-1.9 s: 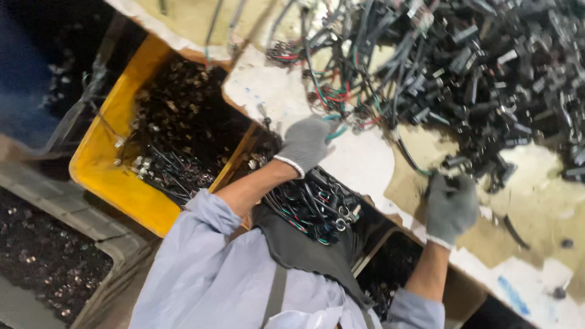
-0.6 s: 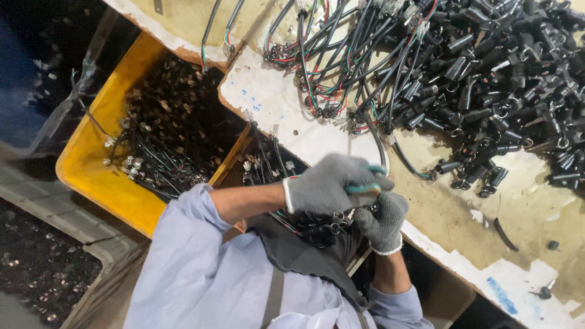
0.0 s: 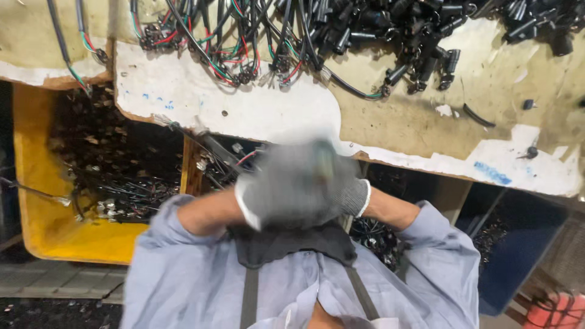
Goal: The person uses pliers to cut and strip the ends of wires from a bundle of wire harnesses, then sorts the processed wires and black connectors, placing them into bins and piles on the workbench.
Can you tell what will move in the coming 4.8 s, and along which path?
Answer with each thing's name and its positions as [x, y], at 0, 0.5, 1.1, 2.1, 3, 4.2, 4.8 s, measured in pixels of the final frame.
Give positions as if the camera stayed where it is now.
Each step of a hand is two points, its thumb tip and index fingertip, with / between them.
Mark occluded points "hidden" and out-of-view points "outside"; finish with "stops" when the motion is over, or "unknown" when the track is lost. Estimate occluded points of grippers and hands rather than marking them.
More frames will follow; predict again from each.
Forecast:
teal-handled pliers: [323, 164] [290, 106] [302, 71] [300, 246] [282, 7] [277, 106] [293, 136]
black key switch housing: hidden hidden hidden hidden hidden [346, 129] [329, 146]
black sleeved wire harness: hidden hidden [281, 32] [281, 138] hidden hidden hidden
black sleeved wire harness: hidden hidden hidden hidden hidden [281, 68] [319, 90]
left hand: [334, 184]/[343, 180] [303, 130]/[288, 115] [307, 88]/[300, 73] [318, 241]/[328, 231] [304, 29]/[293, 35] [279, 120]/[274, 106] [307, 145]/[305, 138]
right hand: [293, 206]/[292, 185] [392, 61]/[407, 69] [379, 98]/[390, 102] [297, 197]/[290, 177] [404, 102]/[424, 87] [332, 124]/[339, 115] [304, 157]/[313, 140]

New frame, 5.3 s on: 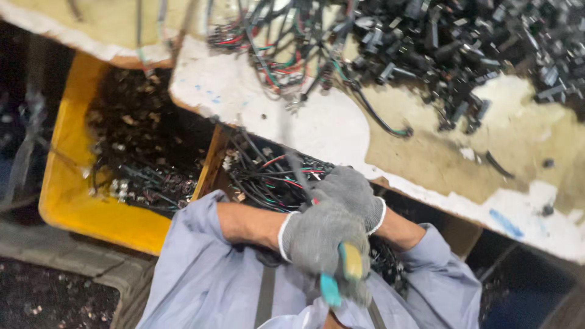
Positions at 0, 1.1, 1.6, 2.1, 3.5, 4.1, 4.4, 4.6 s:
teal-handled pliers: [340, 272] hidden [310, 12] hidden [327, 120] [332, 133] [338, 148] [289, 110]
black key switch housing: hidden hidden hidden [444, 107] [371, 159] [352, 170] stops
bundle of wire harnesses: [288, 41] hidden [312, 53] [328, 72] [343, 83] stops
right hand: [317, 210]/[324, 197] [384, 36]/[384, 30] [360, 68]/[363, 59] [467, 98]/[444, 86] [354, 155]/[364, 146] [331, 171]/[345, 143] [335, 159]/[342, 153] [332, 172]/[343, 164]

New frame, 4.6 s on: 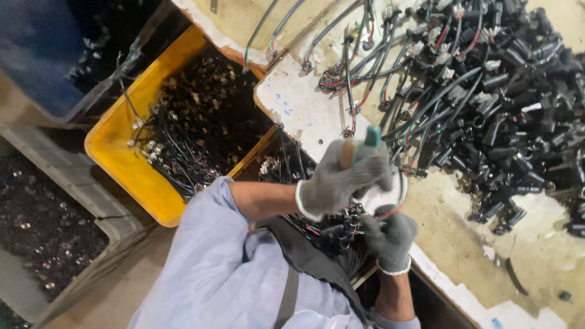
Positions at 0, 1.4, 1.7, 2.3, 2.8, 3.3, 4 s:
teal-handled pliers: [359, 149] [344, 160] [359, 161] [375, 190] [314, 303] [363, 184] [356, 164]
black key switch housing: hidden hidden [440, 208] [375, 228] hidden hidden hidden
black sleeved wire harness: hidden hidden hidden [408, 197] [345, 189] hidden hidden
left hand: [384, 185]/[381, 195] [344, 177]/[346, 161] [355, 177]/[359, 158] [382, 215]/[403, 194] [342, 314]/[360, 310] [360, 206]/[355, 193] [355, 183]/[357, 164]
right hand: [361, 218]/[373, 215] [417, 158]/[432, 160] [426, 187]/[441, 194] [353, 238]/[372, 213] [323, 256]/[331, 238] [411, 192]/[428, 198] [482, 215]/[485, 202]

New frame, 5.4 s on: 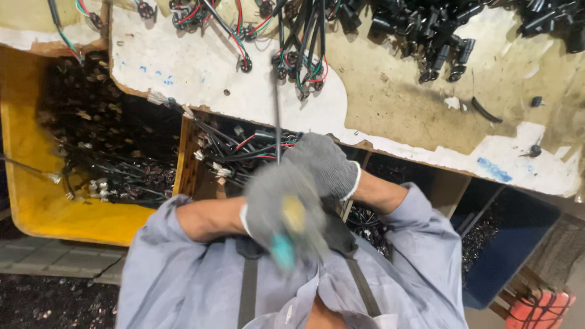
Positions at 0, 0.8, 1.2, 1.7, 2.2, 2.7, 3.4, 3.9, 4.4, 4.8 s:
teal-handled pliers: [288, 228] [230, 66] [231, 50] [280, 114] [300, 111] [295, 264] [305, 86] [252, 79] [262, 84] [228, 71]
black key switch housing: hidden hidden [394, 63] [317, 144] [322, 146] hidden hidden hidden hidden hidden
black key switch housing: hidden hidden hidden hidden hidden hidden hidden hidden [383, 53] [412, 68]
black sleeved wire harness: [222, 24] [216, 18] [215, 7] [282, 89] [285, 81] [273, 131] [244, 114] hidden hidden hidden
left hand: [311, 226]/[311, 223] [248, 76]/[237, 77] [243, 66]/[232, 66] [301, 140]/[298, 132] [313, 137]/[306, 128] [292, 245]/[308, 216] [316, 106]/[307, 94] [263, 92]/[262, 82] [263, 97]/[267, 82] [263, 92]/[265, 73]
right hand: [287, 187]/[293, 170] [342, 22]/[360, 16] [402, 67]/[390, 54] [297, 166]/[322, 137] [305, 166]/[312, 133] [291, 191]/[298, 170] [300, 193]/[304, 165] [368, 29]/[380, 13] [363, 71]/[380, 39] [382, 63]/[405, 54]

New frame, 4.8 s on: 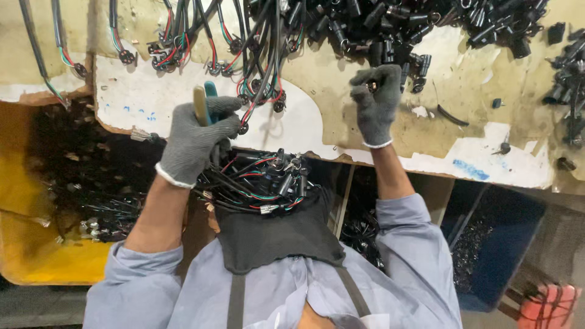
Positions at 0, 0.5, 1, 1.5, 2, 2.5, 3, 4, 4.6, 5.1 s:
teal-handled pliers: [206, 105] [269, 136] [256, 238] [271, 107] [262, 127] [271, 128] [262, 119] [298, 308] [230, 98] [192, 96]
black key switch housing: [373, 87] [303, 163] hidden hidden hidden hidden hidden hidden hidden hidden
black key switch housing: hidden hidden hidden hidden hidden [345, 61] [319, 141] hidden hidden hidden
black key switch housing: hidden hidden hidden hidden hidden hidden hidden hidden [359, 75] [309, 143]
black sleeved wire harness: [263, 84] [290, 101] [259, 137] hidden hidden hidden hidden hidden hidden hidden
black sleeved wire harness: hidden hidden hidden hidden [277, 72] [273, 75] [276, 85] [254, 161] hidden hidden
left hand: [239, 121]/[241, 103] [293, 150]/[296, 127] [288, 243]/[292, 242] [273, 113]/[269, 109] [259, 130]/[265, 121] [263, 136]/[271, 129] [277, 136]/[281, 125] [296, 278]/[300, 266] [243, 102]/[239, 100] [237, 117]/[234, 99]
right hand: [345, 85]/[365, 75] [287, 184]/[294, 143] [275, 202]/[274, 188] [305, 144]/[313, 123] [348, 58]/[361, 39] [341, 62]/[347, 49] [300, 130]/[318, 123] [276, 212]/[276, 195] [350, 84]/[363, 70] [293, 145]/[309, 130]

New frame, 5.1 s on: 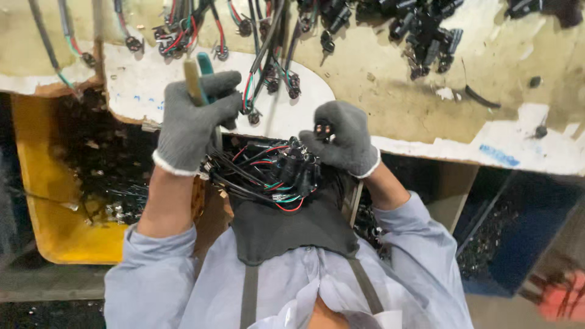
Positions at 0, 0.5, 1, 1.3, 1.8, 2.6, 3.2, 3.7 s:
teal-handled pliers: [199, 82] [230, 136] [260, 196] [258, 104] [242, 20] [230, 94] [217, 104] [252, 141]
black key switch housing: [323, 130] [306, 154] hidden hidden hidden hidden hidden hidden
black key switch housing: hidden hidden hidden hidden hidden [334, 137] [318, 145] [306, 160]
black sleeved wire harness: [260, 59] [304, 91] [189, 163] hidden hidden hidden hidden hidden
black sleeved wire harness: hidden [262, 79] [262, 79] [278, 86] [248, 67] [236, 51] [248, 59] [262, 101]
left hand: [247, 104]/[244, 84] [259, 155]/[260, 130] [290, 213]/[297, 203] [277, 122]/[253, 112] [261, 31]/[247, 33] [233, 102]/[235, 93] [252, 121]/[254, 95] [286, 152]/[292, 125]
right hand: [306, 133]/[322, 116] [286, 176]/[296, 144] [290, 219]/[288, 194] [292, 189]/[296, 166] [324, 18]/[343, 7] [319, 138]/[328, 133] [294, 150]/[307, 134] [287, 182]/[285, 148]

